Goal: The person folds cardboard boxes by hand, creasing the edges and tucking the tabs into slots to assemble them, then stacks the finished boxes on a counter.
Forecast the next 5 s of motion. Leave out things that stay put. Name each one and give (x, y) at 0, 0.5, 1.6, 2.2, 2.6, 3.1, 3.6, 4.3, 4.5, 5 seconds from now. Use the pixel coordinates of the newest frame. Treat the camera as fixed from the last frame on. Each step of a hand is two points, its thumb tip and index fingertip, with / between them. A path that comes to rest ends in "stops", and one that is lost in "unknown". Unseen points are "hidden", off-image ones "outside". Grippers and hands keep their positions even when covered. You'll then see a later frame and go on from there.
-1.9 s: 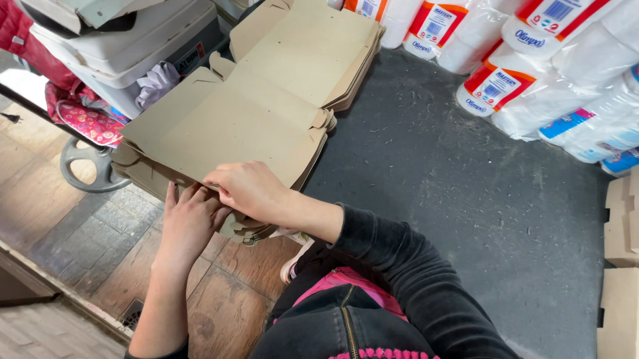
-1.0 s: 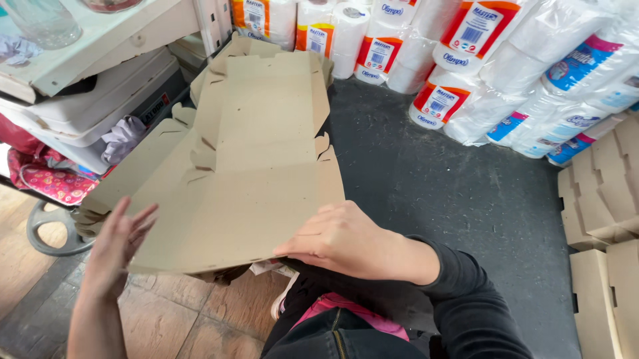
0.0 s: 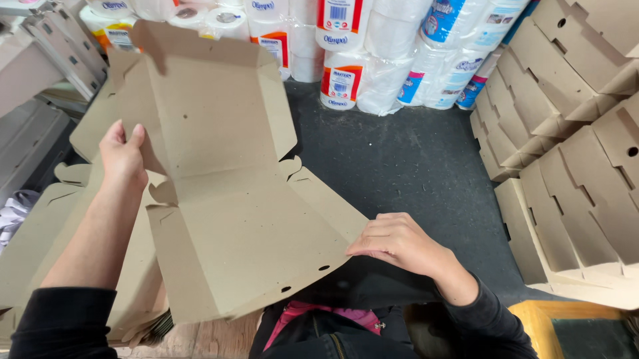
brown cardboard pizza box: (238, 189) (340, 139) (343, 148) (345, 158) (342, 159) (339, 160) stops
left hand: (140, 128)/(141, 124) (256, 57)/(251, 43) (284, 91)/(278, 73) (383, 270)/(384, 223) (379, 253)/(376, 216) (376, 252)/(375, 215) (369, 251)/(371, 216) (270, 222)/(266, 224) (284, 217)/(279, 220) (296, 217)/(290, 217)
right hand: (355, 257)/(346, 254) (384, 244)/(379, 240) (384, 223)/(382, 222) (390, 227)/(391, 210) (404, 224)/(407, 224) (391, 222)/(389, 221) (381, 222)/(384, 219) (354, 217)/(359, 218) stops

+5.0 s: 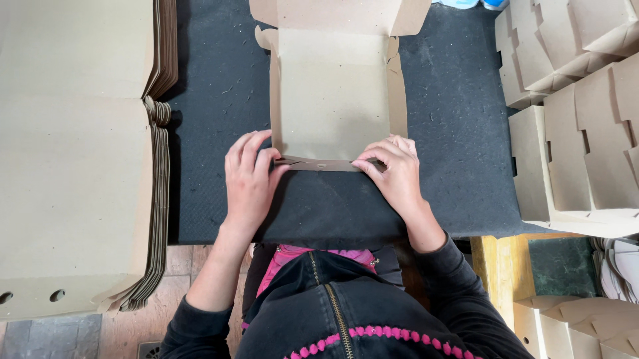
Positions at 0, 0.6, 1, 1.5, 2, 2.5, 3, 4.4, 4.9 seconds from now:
brown cardboard pizza box: (332, 80) (337, 77) (340, 79) (383, 72) (380, 71) (373, 69) (371, 65) (306, 69) (300, 73)
left hand: (284, 159)/(278, 161) (311, 174)/(317, 168) (327, 151)/(322, 133) (297, 115)/(300, 115) (331, 129)/(362, 113) (328, 127)/(355, 109) (327, 113)/(327, 108) (269, 118)/(265, 119) (362, 144)/(370, 128)
right hand: (354, 160)/(360, 160) (431, 66)/(456, 38) (443, 53)/(433, 84) (461, 121)/(440, 124) (387, 124)/(387, 116) (380, 120)/(385, 119) (378, 107)/(379, 102) (425, 145)/(437, 123) (436, 148)/(442, 141)

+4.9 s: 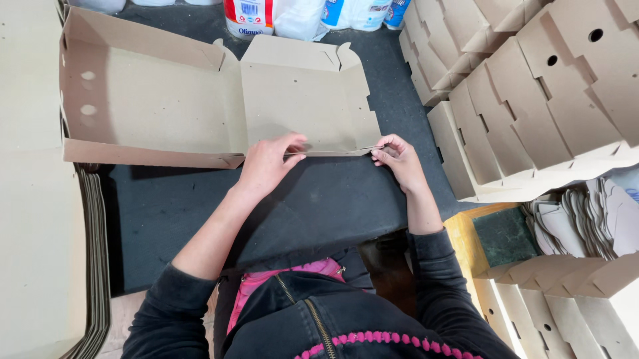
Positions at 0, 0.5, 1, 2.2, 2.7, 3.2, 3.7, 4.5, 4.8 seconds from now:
brown cardboard pizza box: (232, 105) (233, 99) (235, 101) (230, 103) (274, 99) (299, 111) (256, 90) (236, 85) (249, 91)
left hand: (301, 161)/(305, 144) (297, 138)/(301, 133) (295, 139)/(301, 136) (293, 139)/(299, 136) (278, 92)/(278, 83) unknown
right hand: (371, 154)/(375, 147) (386, 143)/(389, 141) (381, 134)/(381, 136) (368, 132)/(371, 129) (405, 100)/(409, 78) (472, 41)/(476, 16) (322, 161)/(318, 119) (305, 156)/(304, 146) (329, 135)/(332, 136)

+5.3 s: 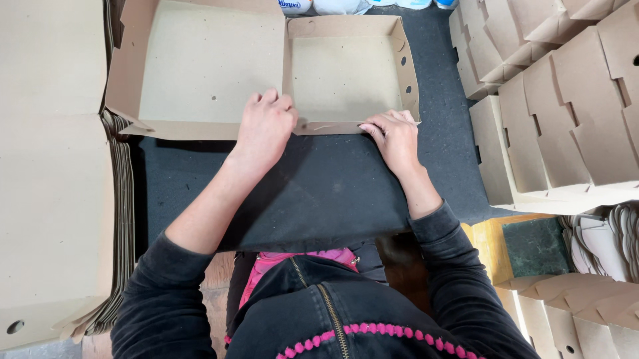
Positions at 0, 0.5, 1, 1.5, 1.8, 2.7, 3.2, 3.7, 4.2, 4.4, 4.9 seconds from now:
brown cardboard pizza box: (280, 75) (293, 76) (303, 76) (333, 82) (334, 74) (335, 74) (331, 81) (330, 80) (363, 81) (335, 81) (316, 86)
left hand: (286, 128)/(290, 121) (312, 125)/(313, 123) (299, 149)/(302, 127) (250, 155)/(244, 148) (218, 146)/(210, 137) (224, 134)/(217, 133) (201, 114)/(172, 102) outside (295, 97)/(321, 48) (273, 132)/(282, 93) (272, 141)/(271, 127)
right hand: (363, 125)/(366, 129) (360, 126)/(364, 129) (383, 124)/(387, 125) (330, 158)/(325, 123) (304, 133)/(307, 134) (310, 126)/(312, 131) (302, 133)/(302, 133) (442, 101)/(453, 82) (434, 131)/(417, 118) (434, 124)/(405, 109) (379, 131)/(390, 109)

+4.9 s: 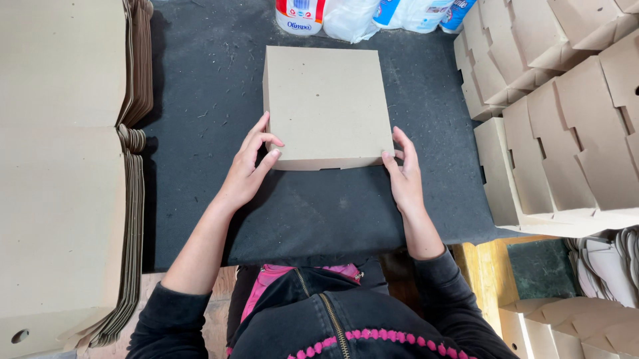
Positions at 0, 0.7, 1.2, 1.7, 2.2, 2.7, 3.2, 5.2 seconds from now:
brown cardboard pizza box: (326, 107) (328, 116) (328, 116) (328, 116) (343, 117) (387, 148) (393, 154) hidden
left hand: (282, 158)/(281, 145) (333, 96)/(322, 39) (245, 46)/(274, 4) (232, 52)/(263, 21) (279, 108)/(268, 96) (323, 146)/(319, 129) (322, 133)/(326, 100) unknown
right hand: (387, 151)/(397, 130) (325, 101)/(353, 43) (425, 56)/(377, 23) (413, 71)/(374, 59) (406, 169)/(422, 144) (405, 179)/(427, 152) (413, 207)/(445, 187) (405, 351)/(410, 344)

